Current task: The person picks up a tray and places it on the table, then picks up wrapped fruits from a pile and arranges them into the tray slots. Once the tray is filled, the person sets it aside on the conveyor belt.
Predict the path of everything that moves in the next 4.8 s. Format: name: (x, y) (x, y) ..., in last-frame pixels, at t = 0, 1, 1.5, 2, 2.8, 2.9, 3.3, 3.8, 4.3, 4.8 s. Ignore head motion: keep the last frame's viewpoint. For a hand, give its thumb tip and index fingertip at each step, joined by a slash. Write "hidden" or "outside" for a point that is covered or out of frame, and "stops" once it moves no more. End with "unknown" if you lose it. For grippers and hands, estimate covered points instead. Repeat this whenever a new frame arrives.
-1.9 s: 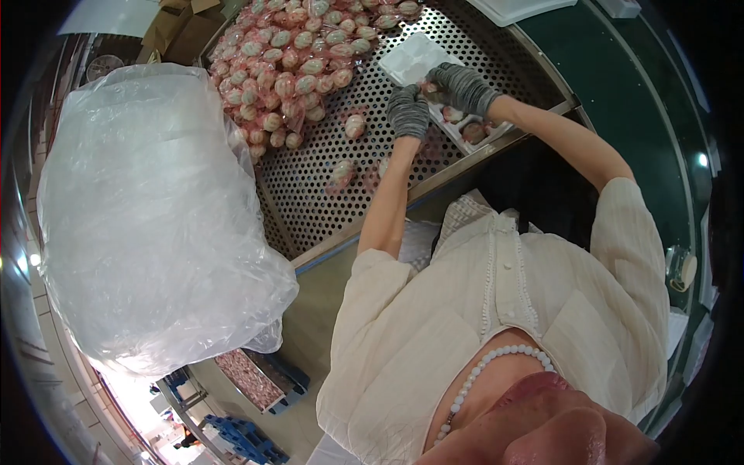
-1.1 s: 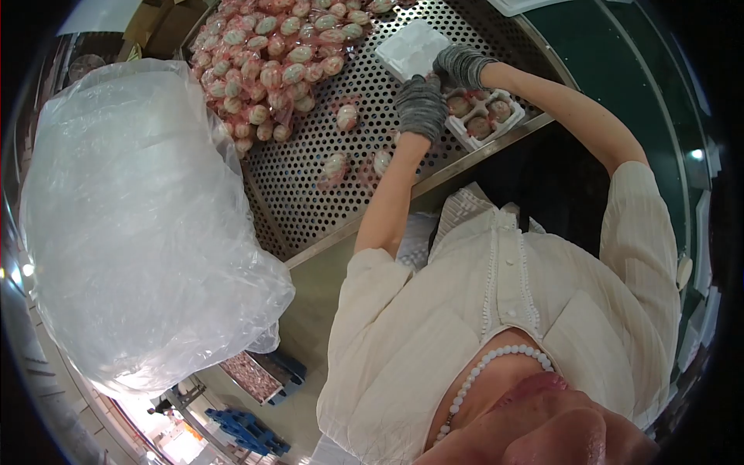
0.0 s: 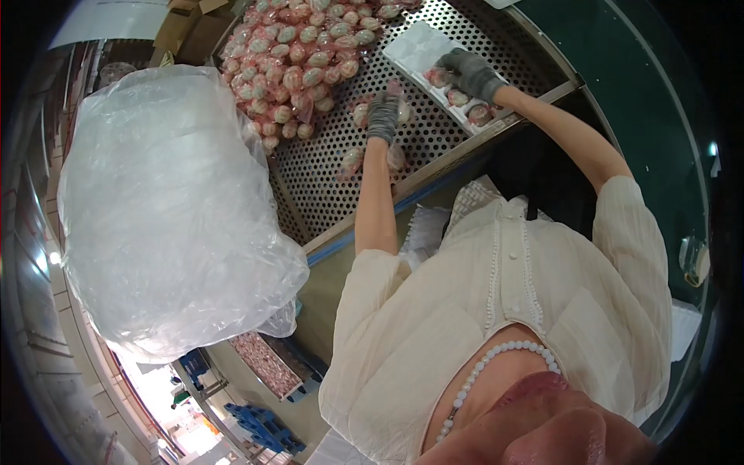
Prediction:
fruit in red-printed wrapper: (402, 110) (440, 44) (434, 45) stops
left hand: (400, 94)/(401, 98) (430, 42)/(428, 44) (417, 40)/(419, 45) (424, 42)/(425, 45) (429, 51)/(427, 46) (428, 50)/(427, 46) (423, 58)/(414, 49) stops
right hand: (447, 80)/(443, 65) (451, 52)/(446, 38) (433, 45)/(435, 35) (436, 43)/(439, 32) (443, 43)/(445, 38) (441, 42)/(443, 37) (448, 44)/(441, 40) (440, 41)/(442, 39) (448, 24)/(451, 24) (437, 40)/(442, 34)

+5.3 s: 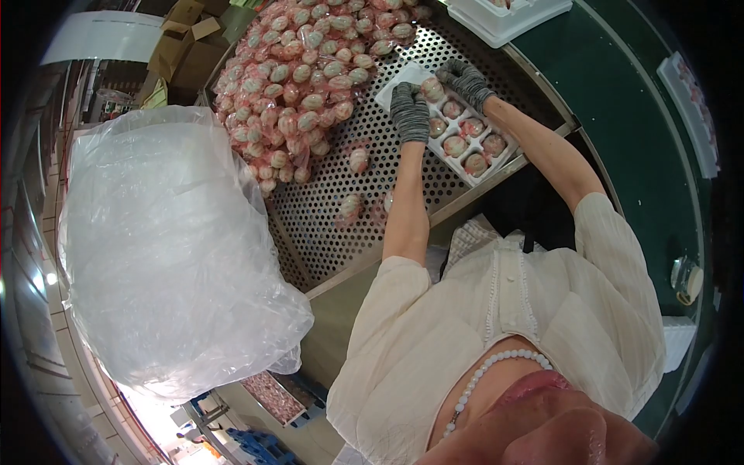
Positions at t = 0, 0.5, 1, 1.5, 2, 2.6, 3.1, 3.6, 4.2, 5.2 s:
left hand: (416, 96)/(414, 93) (417, 97)/(414, 93) (417, 97)/(418, 88) (424, 100)/(426, 89) (415, 93)/(416, 82) (411, 90)/(408, 79) (412, 96)/(404, 82) (422, 99)/(412, 84) (430, 107)/(415, 88) (435, 103)/(423, 94)
right hand: (437, 75)/(442, 75) (435, 88)/(438, 78) (433, 87)/(440, 78) (436, 87)/(445, 79) (433, 82)/(439, 75) (438, 95)/(440, 72) (425, 91)/(426, 74) (434, 74)/(436, 70) (428, 89)/(430, 69) (429, 84)/(433, 78)

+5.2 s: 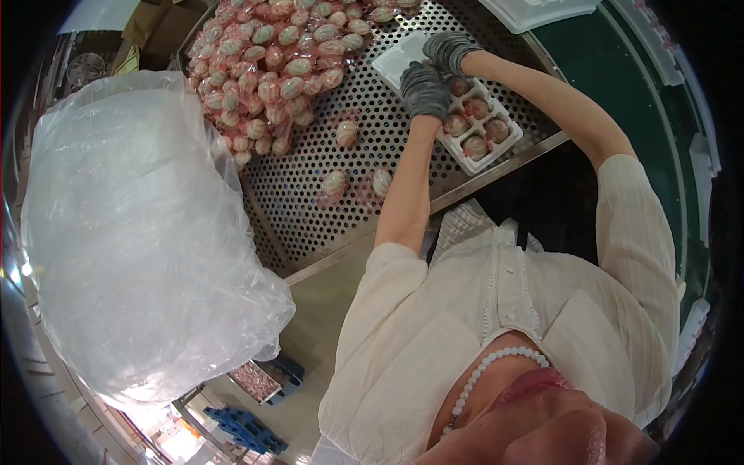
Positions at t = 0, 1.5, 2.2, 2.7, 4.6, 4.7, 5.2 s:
fruit in red-printed wrapper: (346, 133) (424, 71) (412, 68) (407, 78) (415, 82) stops
fruit in red-printed wrapper: (381, 183) (381, 183) (381, 183) (381, 183) (379, 154) (392, 133) (437, 79)
left hand: (441, 79)/(429, 68) (422, 87)/(412, 66) (403, 84)/(399, 76) (413, 99)/(407, 89) (376, 140)/(378, 137) (369, 121)/(378, 117) (419, 87)/(416, 75)
right hand: (435, 58)/(441, 53) (422, 54)/(426, 66) (411, 78)/(413, 51) (411, 76)/(415, 63) (417, 95)/(415, 87) (413, 110)/(409, 96) (438, 82)/(428, 66)

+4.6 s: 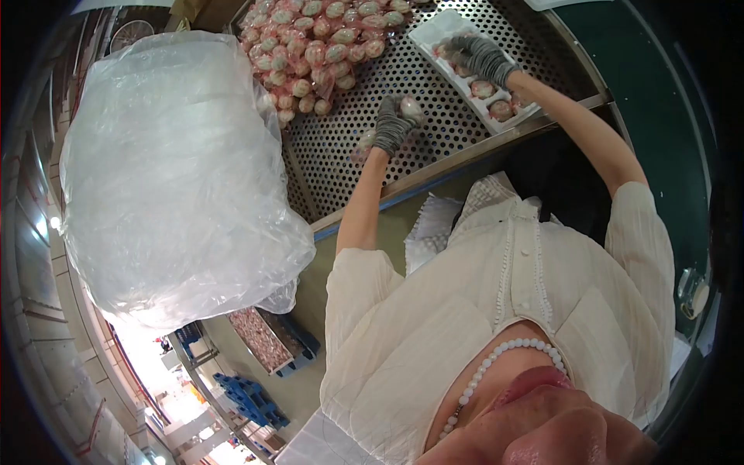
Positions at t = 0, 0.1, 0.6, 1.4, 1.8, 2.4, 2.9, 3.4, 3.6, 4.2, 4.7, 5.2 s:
fruit in red-printed wrapper: (410, 110) (421, 87) (458, 34) (438, 11) (438, 13) (445, 18) (445, 22) (446, 23) (446, 23) hidden hidden hidden
fruit in red-printed wrapper: (367, 142) (367, 142) (367, 142) (367, 142) (367, 142) (367, 142) (367, 142) (373, 144) (367, 111) (448, 22) (432, 26) (423, 32)
left hand: (409, 101)/(412, 100) (402, 80)/(411, 78) (445, 49)/(443, 40) (439, 30)/(432, 20) (437, 32)/(434, 25) (442, 36)/(440, 22) (442, 31)/(444, 24) (377, 148)/(364, 138) (369, 109)/(366, 109) (434, 40)/(432, 35) (418, 35)/(415, 32) (418, 46)/(412, 31)
right hand: (445, 59)/(444, 53) (440, 68)/(438, 59) (463, 46)/(456, 35) (441, 21)/(448, 2) (442, 21)/(438, 8) (450, 15)/(446, 13) (454, 19)/(455, 17) (477, 36)/(466, 27) (480, 38)/(472, 26) (453, 19)/(449, 16) (430, 29)/(432, 15) (430, 27)/(429, 20)

